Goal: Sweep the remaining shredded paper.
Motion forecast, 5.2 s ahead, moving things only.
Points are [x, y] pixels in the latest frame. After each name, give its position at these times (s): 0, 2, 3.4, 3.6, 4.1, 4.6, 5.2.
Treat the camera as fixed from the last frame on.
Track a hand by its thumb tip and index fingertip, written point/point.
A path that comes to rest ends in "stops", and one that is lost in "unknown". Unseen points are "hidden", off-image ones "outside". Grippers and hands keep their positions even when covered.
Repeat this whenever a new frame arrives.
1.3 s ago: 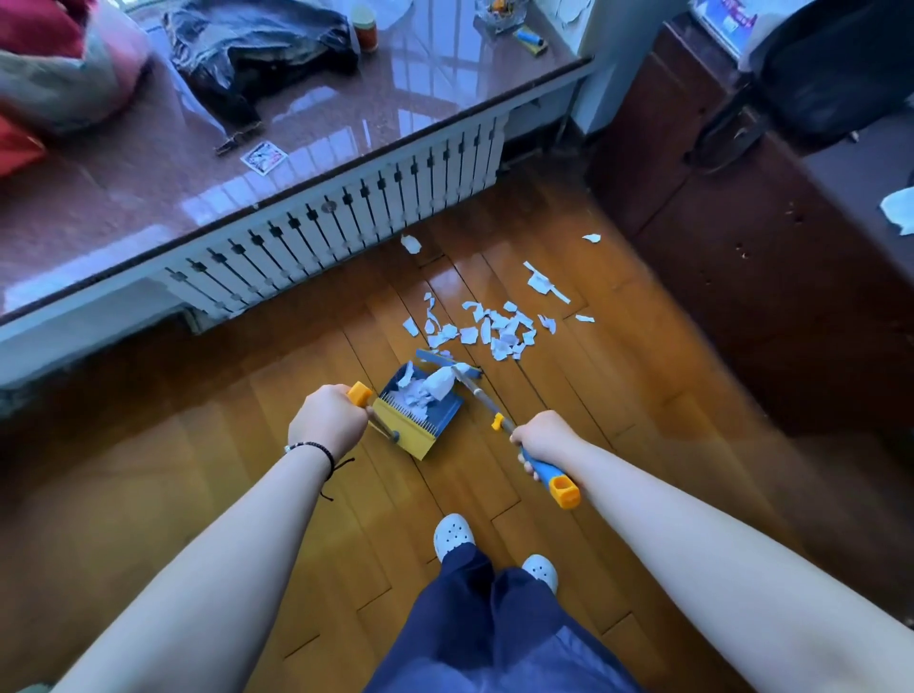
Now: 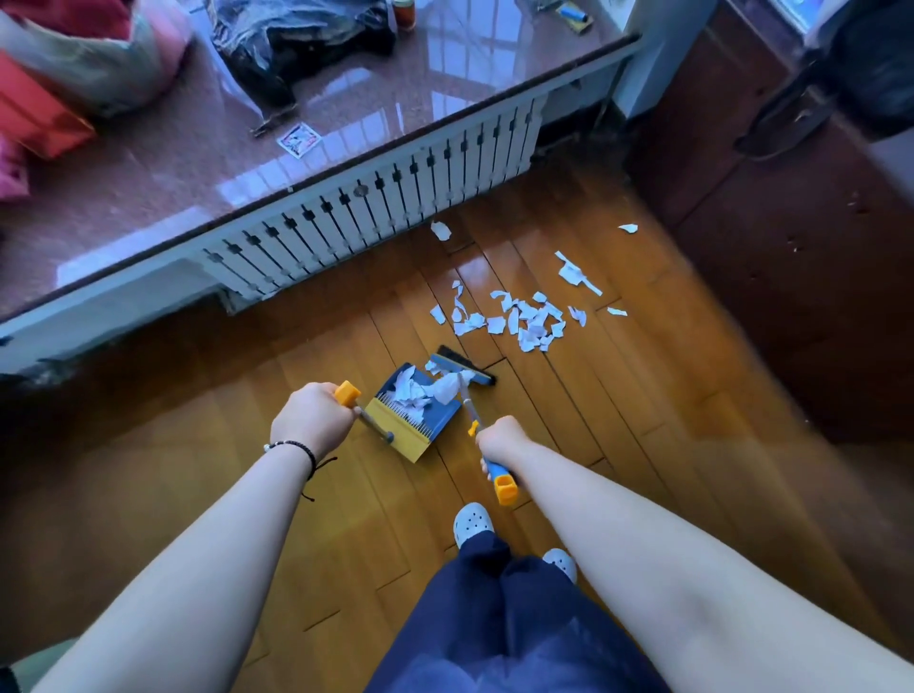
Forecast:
yellow and blue long-handled dustpan: [408, 414] [455, 279] [450, 254] [449, 259] [462, 282] [450, 292] [416, 294]
broom with blue and orange grip: [476, 416] [511, 255] [499, 228] [523, 251] [545, 264] [526, 302] [469, 317]
shredded white paper: [524, 320] [533, 261] [497, 277] [514, 274] [526, 286] [530, 299] [530, 299]
left hand: [354, 405]/[343, 415] [412, 281]/[405, 291] [411, 259]/[405, 268] [407, 267]/[403, 274] [413, 289]/[408, 293] [410, 291]/[405, 292] [381, 284]/[377, 292]
right hand: [488, 442]/[488, 438] [523, 272]/[527, 268] [517, 242]/[517, 244] [559, 267]/[557, 269] [567, 281]/[568, 287] [556, 322]/[556, 328] [488, 339]/[488, 347]

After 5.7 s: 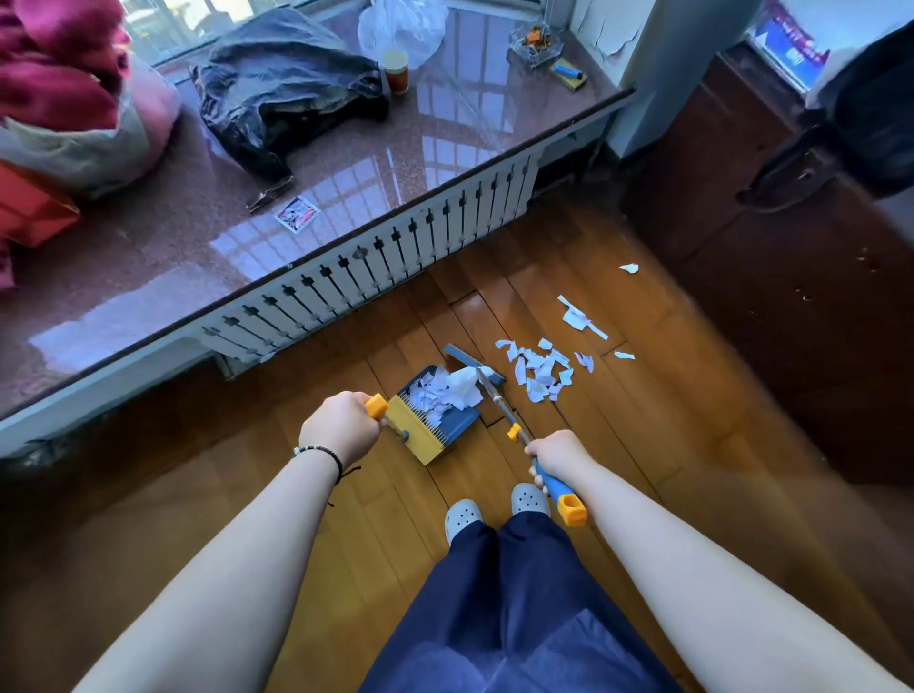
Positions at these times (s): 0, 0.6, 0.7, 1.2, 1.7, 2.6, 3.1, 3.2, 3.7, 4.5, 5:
yellow and blue long-handled dustpan: [428, 417] [431, 419] [437, 420] [484, 417] [529, 401] [512, 410] [487, 418] [484, 420] [462, 402] [465, 382] [477, 394]
broom with blue and orange grip: [511, 417] [484, 432] [490, 430] [564, 424] [600, 420] [582, 422] [542, 448] [542, 445] [535, 401] [522, 400] [533, 397]
shredded white paper: [540, 370] [540, 370] [540, 370] [540, 370] [549, 369] [497, 393] [482, 400] [482, 401] [461, 384] [458, 378] [473, 384]
left hand: [381, 415]/[376, 422] [388, 408]/[383, 416] [396, 405]/[391, 411] [456, 395]/[447, 400] [506, 374]/[503, 380] [472, 399]/[467, 404] [441, 408]/[435, 414] [433, 409]/[424, 416] [419, 387]/[415, 398] [428, 372]/[423, 381] [433, 384]/[425, 390]
right hand: [532, 455]/[529, 460] [503, 469]/[502, 476] [508, 467]/[506, 474] [577, 464]/[572, 470] [606, 457]/[598, 455] [596, 457]/[592, 460] [563, 490]/[559, 496] [563, 488]/[558, 492] [549, 432]/[546, 436] [543, 431]/[542, 438] [552, 432]/[550, 441]

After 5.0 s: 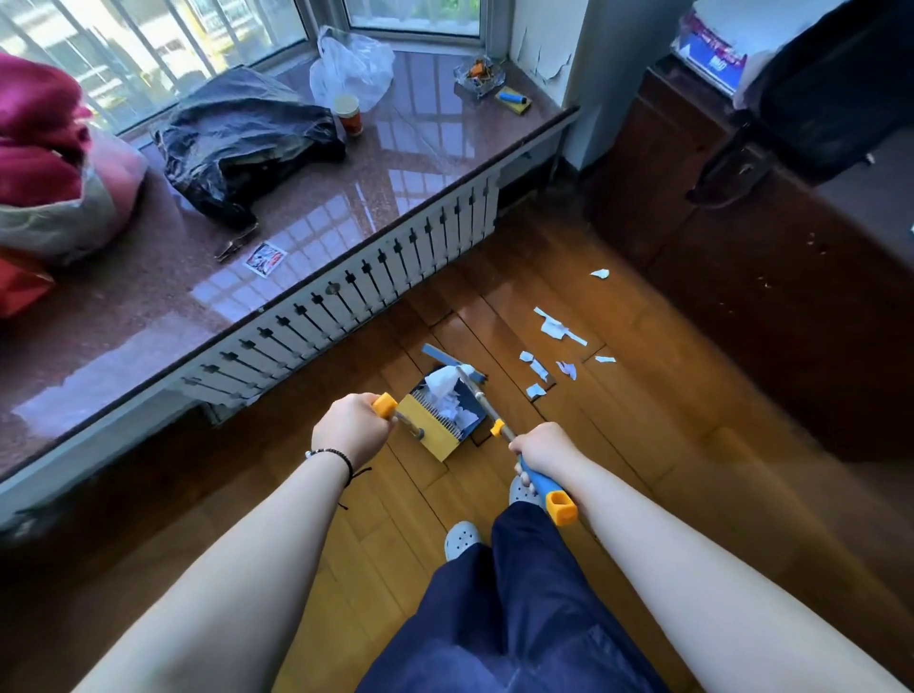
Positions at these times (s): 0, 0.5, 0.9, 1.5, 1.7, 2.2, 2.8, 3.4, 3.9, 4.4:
yellow and blue long-handled dustpan: [438, 419] [482, 412] [542, 383] [569, 366] [572, 372] [557, 381] [531, 390] [514, 383] [514, 384] [525, 381]
broom with blue and orange grip: [494, 416] [544, 415] [614, 378] [628, 390] [646, 389] [594, 408] [582, 398] [549, 395] [551, 399] [572, 389]
shredded white paper: [450, 407] [490, 400] [546, 371] [575, 356] [577, 362] [562, 371] [537, 378] [515, 368] [514, 375] [531, 369]
left hand: [394, 414]/[386, 420] [437, 403]/[431, 406] [503, 369]/[502, 379] [526, 350]/[526, 356] [525, 358]/[520, 365] [521, 368]/[521, 375] [488, 378]/[486, 388] [477, 369]/[474, 377] [476, 374]/[469, 383] [482, 379]/[472, 382]
right hand: [515, 449]/[514, 458] [559, 447]/[555, 451] [628, 408]/[627, 409] [651, 421]/[653, 427] [675, 423]/[675, 431] [606, 440]/[601, 441] [598, 429]/[593, 435] [567, 420]/[565, 426] [576, 425]/[579, 429] [594, 420]/[590, 426]

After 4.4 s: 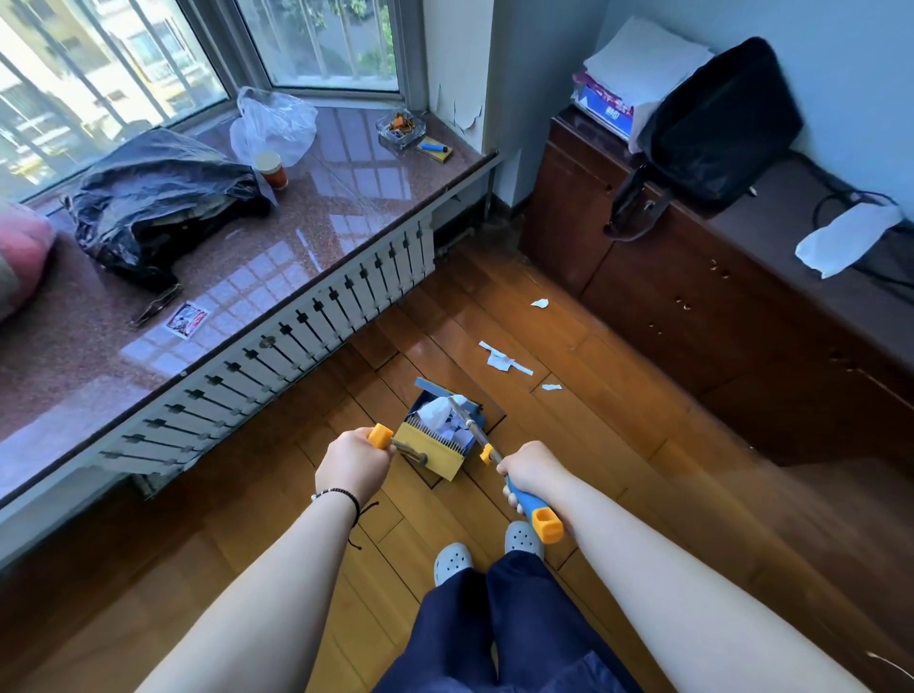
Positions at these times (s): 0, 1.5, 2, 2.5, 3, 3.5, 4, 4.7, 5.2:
yellow and blue long-handled dustpan: [437, 437] [530, 329] [516, 348] [509, 371] [520, 371] [528, 360] [526, 364] [537, 362] [560, 312]
broom with blue and orange grip: [483, 442] [554, 335] [556, 354] [559, 373] [602, 372] [579, 378] [558, 381] [579, 367] [611, 303]
shredded white paper: [446, 423] [532, 315] [523, 335] [520, 357] [529, 357] [536, 349] [537, 354] [547, 347] [566, 298]
left hand: [392, 440]/[384, 443] [496, 318]/[497, 324] [481, 346]/[475, 351] [467, 370]/[462, 373] [477, 364]/[469, 367] [498, 346]/[495, 352] [500, 343]/[496, 351] [501, 344]/[493, 351] [517, 312]/[513, 316]
right hand: [505, 471]/[503, 478] [573, 351]/[571, 351] [580, 382]/[577, 388] [580, 407]/[574, 416] [613, 403]/[609, 410] [581, 405]/[579, 408] [573, 410]/[574, 415] [592, 400]/[592, 406] [623, 331]/[619, 337]

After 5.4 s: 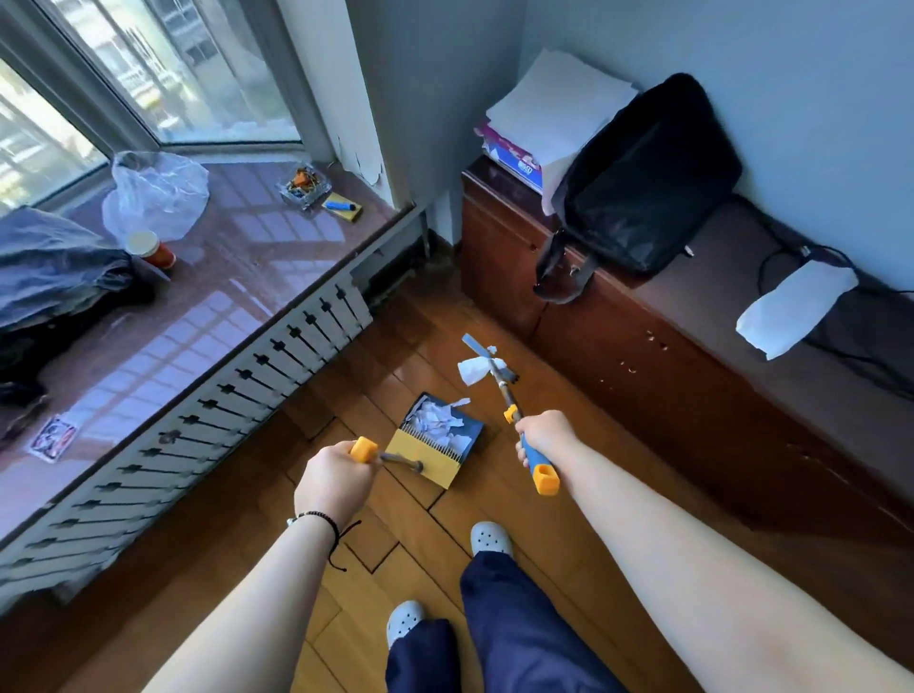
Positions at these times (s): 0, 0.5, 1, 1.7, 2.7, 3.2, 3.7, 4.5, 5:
yellow and blue long-handled dustpan: [433, 443] [425, 416] [417, 427] [369, 484] [336, 516] [332, 520] [332, 526] [329, 558] [329, 557]
broom with blue and orange grip: [510, 402] [481, 388] [471, 413] [456, 444] [404, 482] [378, 530] [360, 546] [361, 560] [360, 569]
shredded white paper: [438, 423] [429, 399] [422, 410] [373, 465] [342, 496] [336, 506] [338, 519] [335, 539] [336, 549]
left hand: [380, 452]/[374, 461] [380, 434]/[381, 442] [370, 435]/[373, 442] [319, 487]/[321, 491] [288, 510]/[283, 524] [290, 511]/[288, 522] [275, 539]/[271, 539] [270, 558]/[264, 554] [268, 564]/[262, 562]
right hand: [520, 431]/[517, 436] [491, 408]/[489, 411] [497, 435]/[498, 442] [468, 473]/[465, 475] [418, 515]/[418, 514] [402, 561]/[396, 570] [380, 560]/[373, 569] [392, 582]/[385, 596] [390, 586]/[386, 603]

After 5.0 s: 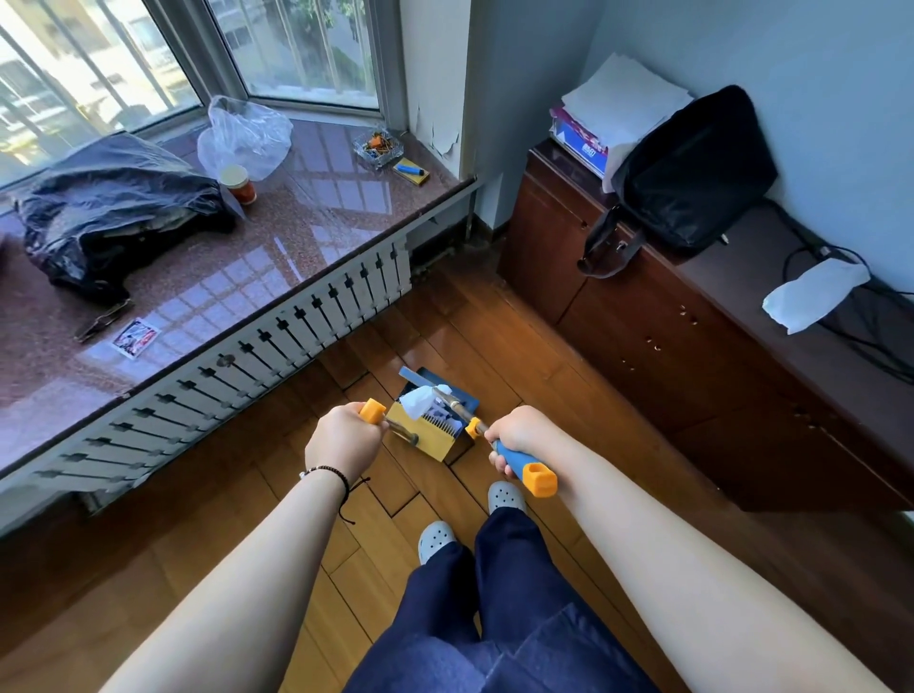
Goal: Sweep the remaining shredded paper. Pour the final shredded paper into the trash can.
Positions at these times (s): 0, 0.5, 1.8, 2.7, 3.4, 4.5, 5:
yellow and blue long-handled dustpan: [431, 419] [427, 438] outside hidden hidden hidden hidden
broom with blue and orange grip: [468, 419] [465, 424] outside hidden hidden hidden hidden
shredded white paper: [437, 413] [427, 428] outside hidden hidden hidden hidden
left hand: [383, 415]/[375, 416] [380, 434]/[374, 442] outside unknown
right hand: [491, 436]/[490, 445] [493, 440]/[497, 458] outside unknown

